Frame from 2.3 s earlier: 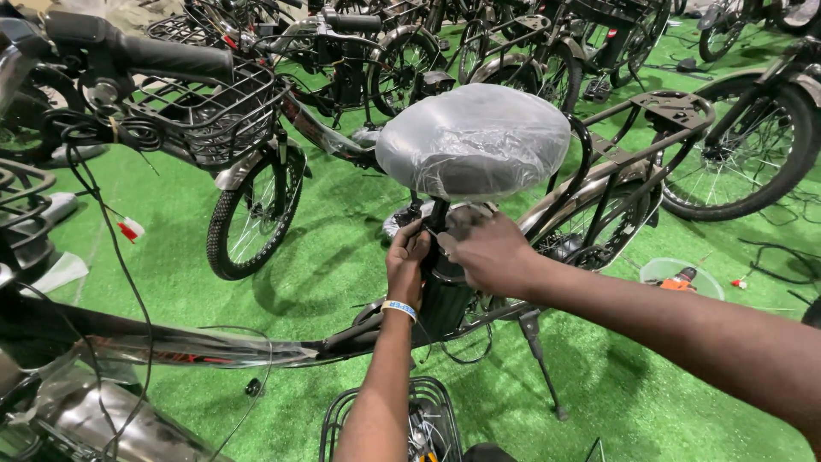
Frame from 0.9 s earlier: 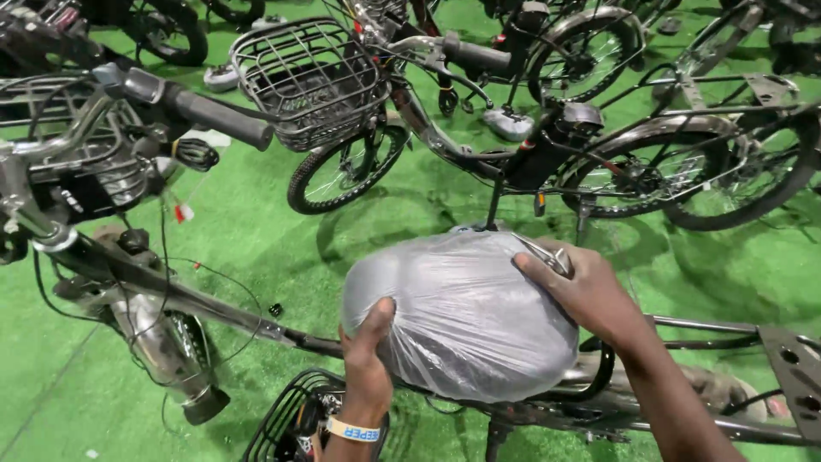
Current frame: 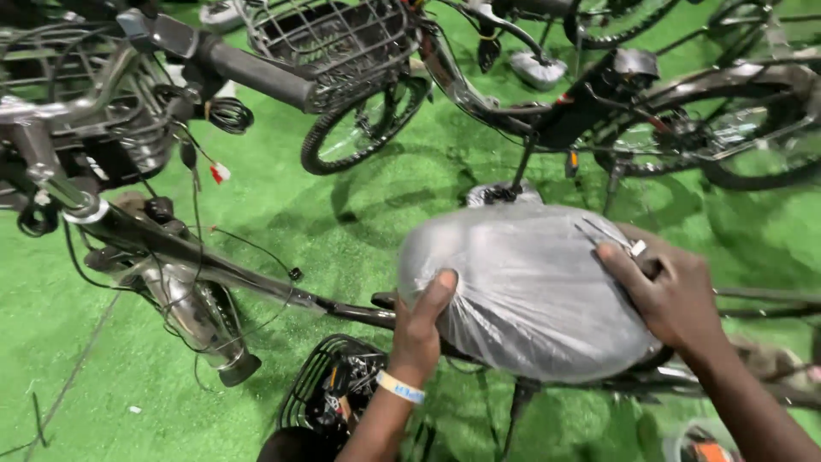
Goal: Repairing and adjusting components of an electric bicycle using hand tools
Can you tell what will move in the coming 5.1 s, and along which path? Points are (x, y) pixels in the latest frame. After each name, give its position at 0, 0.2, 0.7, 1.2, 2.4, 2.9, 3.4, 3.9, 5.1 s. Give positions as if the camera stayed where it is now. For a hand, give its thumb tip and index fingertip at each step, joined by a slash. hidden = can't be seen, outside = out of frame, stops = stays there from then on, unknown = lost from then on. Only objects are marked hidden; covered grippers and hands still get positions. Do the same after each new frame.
plastic-wrapped bicycle saddle: (529, 290) (525, 281) (561, 302) (526, 290) (526, 292) (564, 288) (583, 313) stops
metal folding hex key set: (629, 249) (640, 243) (694, 262) (524, 174) (532, 171) (773, 188) outside outside outside
left hand: (447, 281)/(446, 245) (451, 268)/(458, 247) (465, 302)/(471, 291) (523, 262)/(442, 342) (518, 287)/(462, 353) (542, 316)/(418, 310) outside/(386, 368) (445, 434)/(440, 377) (474, 345)/(489, 316)
right hand: (604, 256)/(619, 236) (614, 244)/(629, 222) (676, 268)/(692, 213) (514, 198)/(533, 191) (515, 227)/(524, 190) (749, 172)/(709, 205) outside outside outside/(482, 459)

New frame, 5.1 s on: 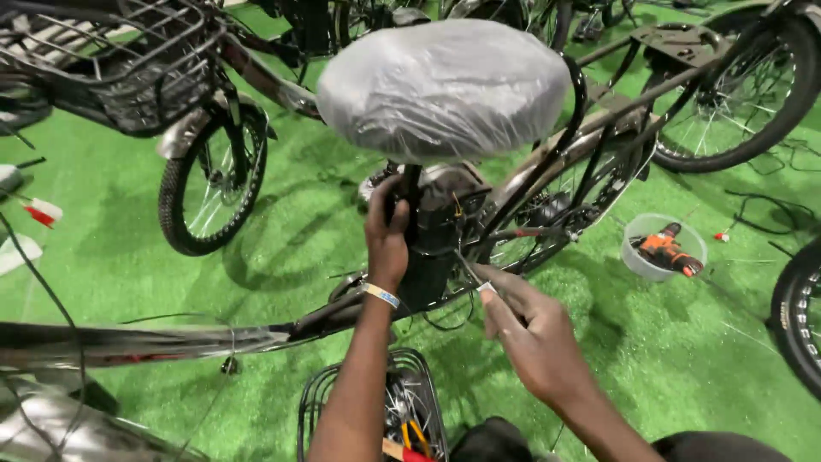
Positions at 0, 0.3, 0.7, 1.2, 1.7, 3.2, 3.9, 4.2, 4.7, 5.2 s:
metal folding hex key set: (481, 284) (439, 242) (405, 215) (414, 224) (399, 206) (406, 213) (406, 220) (407, 227) (409, 227) (405, 232)
left hand: (407, 205)/(403, 181) (409, 207)/(403, 179) (400, 199)/(397, 173) (399, 202)/(397, 177) (395, 198)/(396, 174) (386, 192)/(391, 172) (385, 192)/(390, 173) (387, 197)/(392, 178) (394, 203)/(394, 175) (399, 205)/(394, 176)
right hand: (487, 296)/(474, 266) (432, 248)/(425, 224) (407, 230)/(401, 210) (408, 235)/(407, 211) (410, 229)/(404, 202) (407, 235)/(399, 209) (424, 219)/(407, 207) (430, 221)/(407, 212) (410, 232)/(408, 218) (406, 236)/(400, 212)

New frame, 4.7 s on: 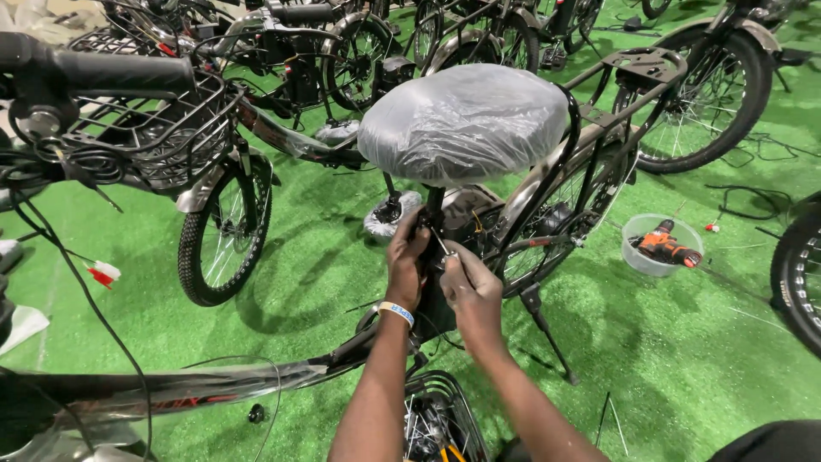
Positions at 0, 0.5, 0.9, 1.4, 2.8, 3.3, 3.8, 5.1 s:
metal folding hex key set: (446, 254) (444, 259) (441, 243) (451, 258) (441, 269) (435, 249) (452, 261) (448, 275)
left hand: (427, 234)/(423, 208) (431, 235)/(422, 209) (429, 235)/(426, 210) (426, 234)/(424, 211) (427, 243)/(418, 229) stops
right hand: (450, 259)/(444, 246) (446, 263)/(437, 241) (463, 265)/(437, 239) (449, 265)/(440, 253) (438, 275)/(431, 251) (461, 279)/(441, 253) (450, 274)/(449, 259) (444, 283)/(438, 259)

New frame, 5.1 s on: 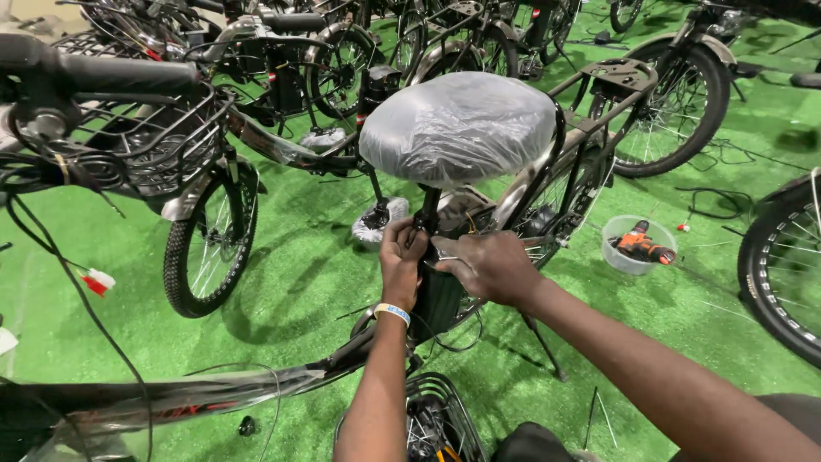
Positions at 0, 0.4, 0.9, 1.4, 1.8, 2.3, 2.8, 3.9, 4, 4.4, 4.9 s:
metal folding hex key set: (445, 257) (438, 249) (442, 244) (441, 246) (443, 253) (443, 247) (451, 253) (443, 250) (445, 250) (443, 256) (457, 269)
left hand: (423, 231)/(412, 222) (423, 231)/(412, 222) (419, 228)/(410, 222) (414, 227)/(409, 226) (413, 228)/(407, 229) (428, 234)/(414, 223) (435, 236)/(416, 221) (422, 233)/(412, 223) (422, 232)/(412, 224) (418, 234)/(410, 224) (412, 324)/(400, 310)
right hand: (441, 264)/(434, 242) (452, 261)/(435, 238) (448, 258)/(446, 245) (439, 256)/(437, 235) (449, 254)/(442, 239) (446, 249)/(439, 236) (446, 262)/(439, 241) (451, 264)/(455, 256) (452, 262)/(452, 250) (447, 263)/(438, 250) (460, 279)/(457, 263)

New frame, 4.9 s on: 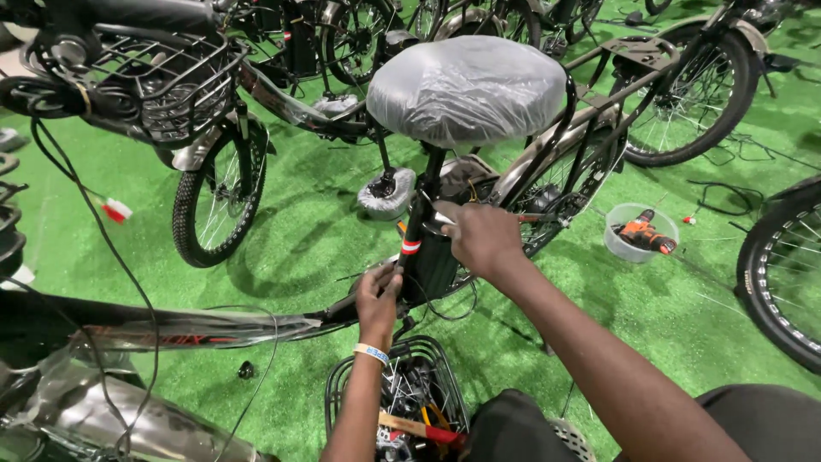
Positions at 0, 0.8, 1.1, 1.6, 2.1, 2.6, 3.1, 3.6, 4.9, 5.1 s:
metal folding hex key set: (443, 219) (437, 322) (418, 379) (408, 386) hidden hidden hidden hidden hidden hidden
thin black cable with orange tip: (391, 244) (391, 244) (391, 244) (391, 244) (397, 281) (357, 275) (369, 251) (368, 250) (357, 274) (357, 274)
left hand: (400, 274)/(390, 261) (400, 344)/(402, 337) (413, 373)/(413, 362) (399, 401)/(397, 382) (406, 336)/(403, 323) (339, 271)/(345, 269) (333, 270)/(342, 270) (340, 273)/(342, 271) (317, 284)/(314, 285) (315, 281)/(319, 280)
right hand: (444, 228)/(444, 215) (435, 332)/(439, 316) (415, 398)/(415, 365) (417, 380)/(418, 362) (432, 309)/(441, 292) (351, 316)/(342, 299) (422, 303)/(421, 301) (421, 293)/(417, 292) (407, 305)/(404, 311) (414, 307)/(410, 306)

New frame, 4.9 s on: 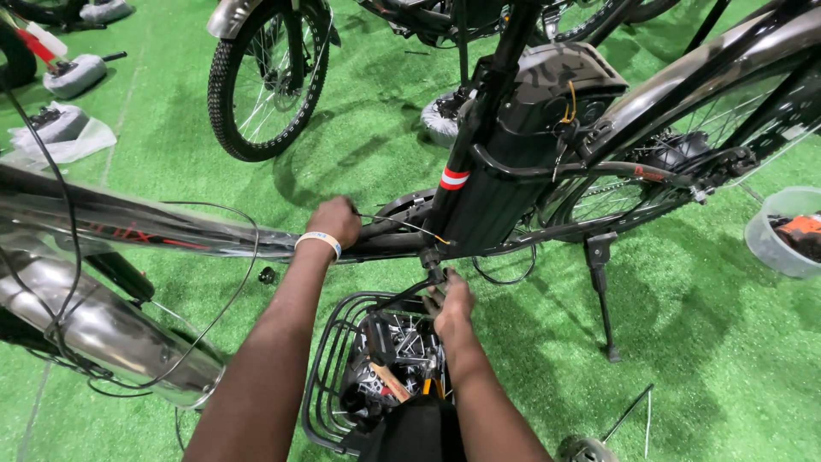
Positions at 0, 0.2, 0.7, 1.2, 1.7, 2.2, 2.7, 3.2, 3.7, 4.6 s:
thin black cable with orange tip: (395, 222) (394, 222) (358, 206) (387, 184) (360, 213) (395, 196) (335, 162) (306, 133) hidden hidden
left hand: (355, 222)/(352, 223) (351, 218)/(357, 217) (337, 179)/(345, 178) (339, 213)/(362, 195) (341, 220)/(347, 222) (365, 224)/(359, 233) (333, 184)/(329, 181) (332, 193)/(282, 145) (369, 210)/(373, 208) (368, 216)/(382, 218)
right hand: (455, 270)/(450, 277) (463, 276)/(458, 273) (470, 230)/(470, 229) (459, 243)/(460, 243) (439, 245)/(440, 244) (435, 250)/(435, 247) stops

